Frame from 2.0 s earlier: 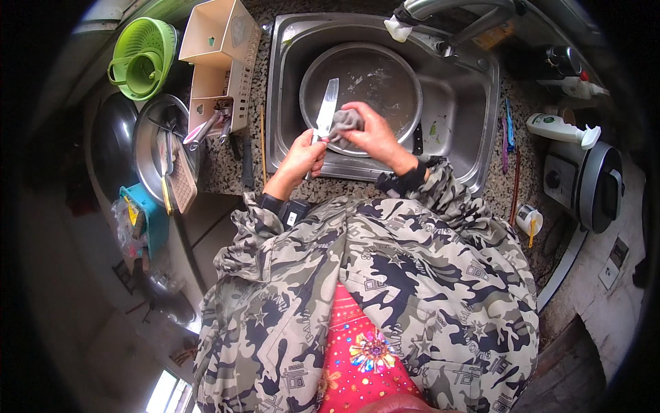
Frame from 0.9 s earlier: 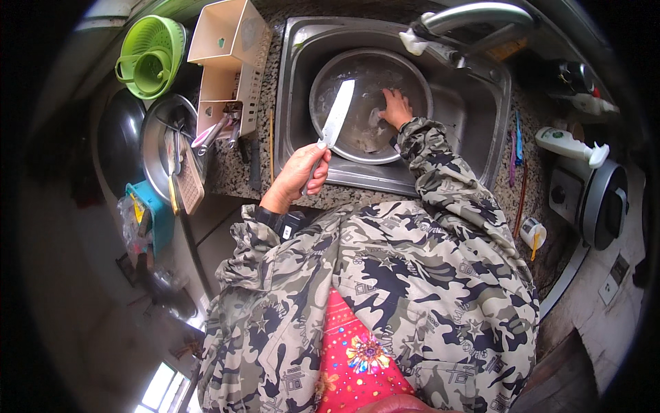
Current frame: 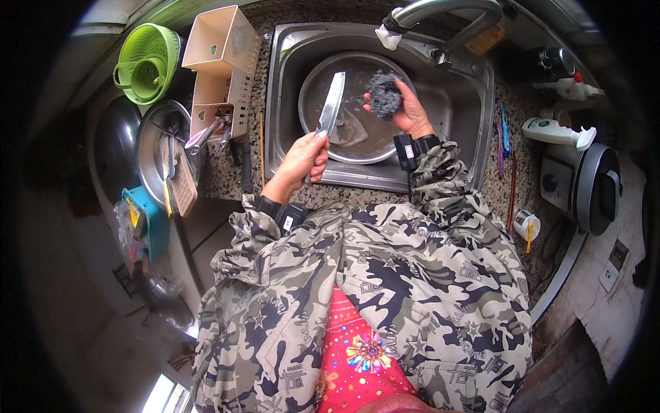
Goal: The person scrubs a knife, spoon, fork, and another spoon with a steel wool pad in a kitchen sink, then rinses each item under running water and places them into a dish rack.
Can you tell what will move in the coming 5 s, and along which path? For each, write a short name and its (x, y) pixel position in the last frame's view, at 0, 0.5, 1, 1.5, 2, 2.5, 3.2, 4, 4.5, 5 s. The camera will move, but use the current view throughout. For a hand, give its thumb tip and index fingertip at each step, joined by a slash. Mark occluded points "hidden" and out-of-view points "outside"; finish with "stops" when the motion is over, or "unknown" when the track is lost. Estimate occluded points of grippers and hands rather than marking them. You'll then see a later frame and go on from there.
kitchen knife with grey handle: (328, 117) (323, 118) (324, 121) (329, 121) (332, 124) (327, 110) (314, 100) (327, 115) (328, 117) (325, 120)
steel wool pad: (384, 95) (331, 94) (329, 113) (338, 104) (345, 95) (322, 127) (372, 117) (337, 105) (341, 92) (335, 97)
left hand: (324, 133)/(327, 147) (319, 126)/(325, 139) (323, 130)/(328, 143) (322, 130)/(329, 144) (320, 136)/(327, 151) (314, 128)/(322, 142) (302, 113)/(315, 129) (327, 131)/(334, 137) (329, 137)/(331, 143) (328, 138)/(329, 145)
right hand: (395, 78)/(379, 77) (332, 106)/(335, 95) (334, 111)/(334, 104) (338, 112)/(336, 106) (347, 101)/(347, 94) (327, 122)/(327, 114) (375, 99)/(368, 102) (338, 110)/(336, 101) (342, 101)/(343, 92) (337, 105)/(337, 96)

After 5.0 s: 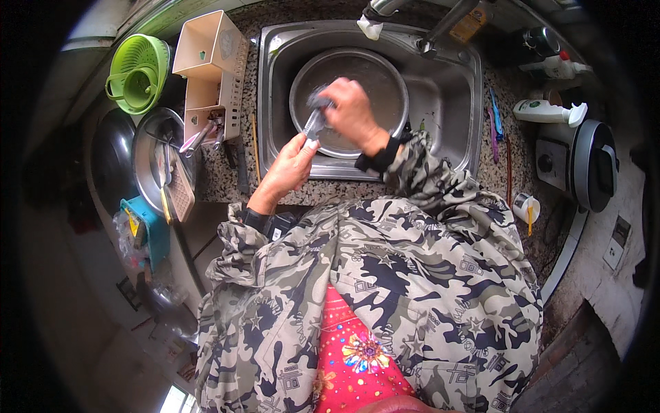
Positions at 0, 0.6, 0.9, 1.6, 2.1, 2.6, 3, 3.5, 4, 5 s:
kitchen knife with grey handle: (313, 124) (299, 119) (307, 116) (312, 111) (321, 89) stops
grey dishcloth: hidden hidden (343, 105) (319, 100) (332, 105) (309, 122) (313, 119) (314, 122) (312, 117) (310, 126)
steel wool pad: (320, 100) (359, 121) (359, 139) stops
left hand: (317, 142)/(319, 148) (291, 137)/(302, 150) (302, 130)/(309, 143) (309, 115)/(311, 123) (302, 118)/(296, 106) (307, 133)/(300, 109) (307, 132)/(302, 112) (303, 125)/(305, 114) (309, 127)/(308, 111) (290, 102)/(301, 104)
right hand: (325, 107)/(323, 99) (350, 112)/(351, 106) (364, 99)/(377, 81) (318, 117)/(318, 109) (340, 98)/(328, 96) (314, 114)/(305, 113) (314, 112)/(307, 116) (315, 114)/(304, 114) (318, 109)/(310, 111) (322, 106)/(305, 110)

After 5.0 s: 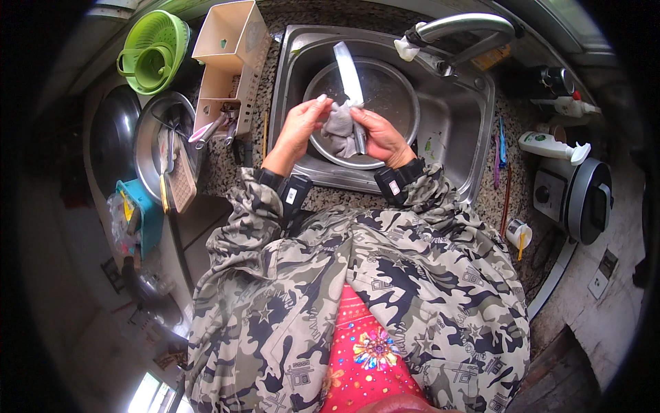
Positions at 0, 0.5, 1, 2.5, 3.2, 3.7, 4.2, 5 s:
kitchen knife with grey handle: (354, 95) (321, 108) (235, 104) (198, 139) stops
grey dishcloth: (339, 126) (327, 148) (365, 141) (437, 106) hidden hidden hidden hidden
steel wool pad: hidden hidden hidden (385, 152) hidden hidden (387, 141) (358, 109)
pair of metal spoons: hidden hidden hidden hidden (378, 117) (355, 122) (337, 127) (357, 131)
left hand: (323, 100)/(331, 104) (321, 112)/(325, 115) (227, 106)/(232, 108) (123, 179)/(118, 163) (335, 141)/(343, 137) (362, 122)/(371, 125) (343, 131)/(351, 130) (357, 138)/(361, 146)
right hand: (353, 108)/(337, 109) (329, 140)/(321, 140) (367, 132)/(362, 135) (374, 128)/(375, 122) (379, 123)/(375, 125) (360, 136)/(350, 134) (386, 146)/(385, 132) (361, 122)/(370, 106)

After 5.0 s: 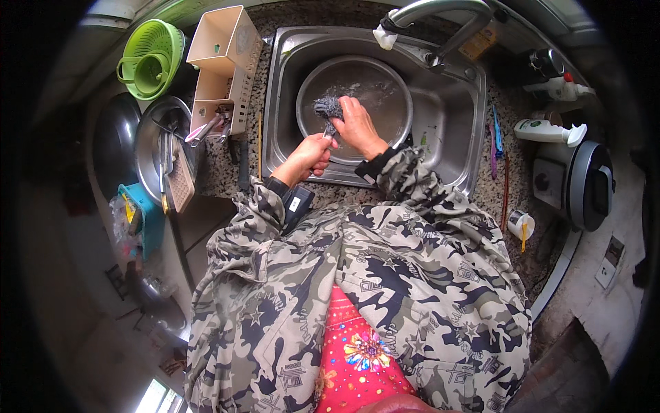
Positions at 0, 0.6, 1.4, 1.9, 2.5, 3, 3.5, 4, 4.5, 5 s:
grey dishcloth: hidden hidden hidden hidden hidden hidden (387, 80) (333, 102) (358, 88) (337, 100)
steel wool pad: (328, 107) (337, 98) (343, 97) (342, 100) (349, 94) (370, 94) (367, 143) stops
pair of metal spoons: (329, 130) (331, 125) (328, 122) (325, 123) (332, 132) (330, 130) (323, 123) (329, 125) (335, 124) (329, 104)
left hand: (330, 137)/(335, 146) (334, 139)/(334, 146) (330, 130)/(333, 140) (329, 131)/(332, 143) (332, 138)/(334, 149) (328, 135)/(331, 147) (323, 130)/(331, 140) (328, 127)/(334, 137) (328, 130)/(328, 141) (332, 116)/(336, 130)
right hand: (333, 120)/(340, 103) (335, 113)/(348, 98) (337, 112)/(353, 98) (336, 114)/(351, 98) (343, 113)/(355, 98) (363, 107)/(374, 96) (386, 87)/(392, 68) (345, 114)/(345, 106) (359, 89)/(363, 87) (351, 91)/(340, 88)

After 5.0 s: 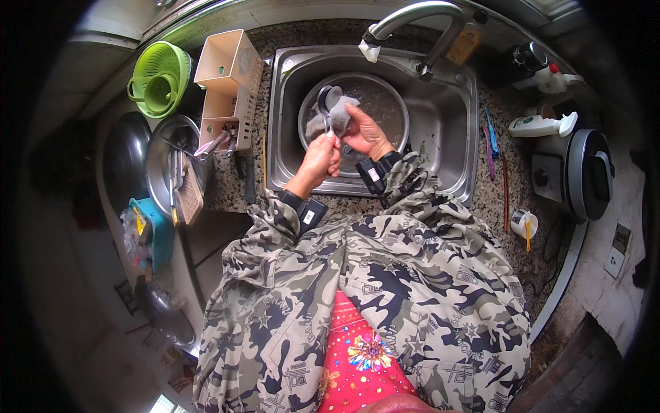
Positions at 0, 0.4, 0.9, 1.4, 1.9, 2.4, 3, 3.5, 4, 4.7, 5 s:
grey dishcloth: (336, 116) (339, 122) (316, 145) (342, 136) (357, 115) (338, 121) (341, 128) (353, 122) (361, 123) (350, 131) (376, 115)
pair of metal spoons: (328, 120) (326, 117) (316, 146) (331, 151) (322, 142) (332, 134) (324, 129) (333, 140) (333, 140) (327, 143) (332, 157)
left hand: (331, 132)/(336, 145) (326, 141)/(332, 150) (315, 138)/(318, 146) (316, 158)/(323, 159) (321, 151)/(325, 161) (333, 139)/(337, 147) (329, 140)/(333, 145) (338, 151)/(338, 163) (334, 145)/(344, 153) (334, 147)/(339, 157) (334, 161)/(340, 171)
right hand: (348, 106)/(337, 104) (327, 120)/(324, 108) (326, 146)/(319, 133) (353, 134)/(343, 118) (373, 89)/(364, 88) (327, 117)/(334, 112) (334, 120)/(337, 119) (339, 117)/(345, 111) (348, 114)/(347, 109) (336, 124)/(335, 122) (365, 106)/(369, 102)

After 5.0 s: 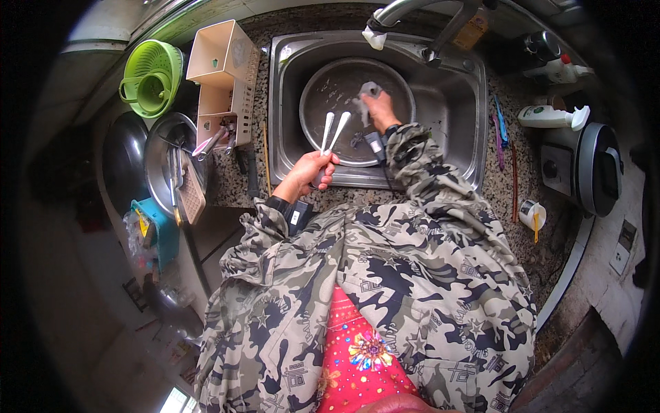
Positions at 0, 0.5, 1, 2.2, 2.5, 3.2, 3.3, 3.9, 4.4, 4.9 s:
grey dishcloth: (367, 98) (384, 110) stops
steel wool pad: (358, 140) (360, 138) (358, 110) (362, 88) (326, 118) (333, 101) (326, 112) (342, 102) (362, 87) (348, 112)
pair of metal spoons: (327, 148) (323, 150) (327, 145) (325, 138) (325, 143) (327, 142) (323, 142) (326, 133) (327, 134) (307, 119)
left hand: (330, 152)/(336, 162) (323, 154)/(335, 162) (330, 149)/(339, 154) (330, 143)/(339, 147) (331, 141)/(335, 151) (334, 143)/(334, 154) (332, 143)/(332, 153) (332, 138)/(335, 151) (331, 138)/(335, 151) (308, 121)/(321, 124)
right hand: (361, 94)/(364, 91) (364, 148)/(355, 134) (362, 110)/(366, 99) (358, 94)/(374, 79) (330, 125)/(335, 102) (333, 116)/(340, 96) (330, 119)/(337, 100) (336, 113)/(356, 97) (357, 88)/(367, 84) (366, 92)/(354, 95)

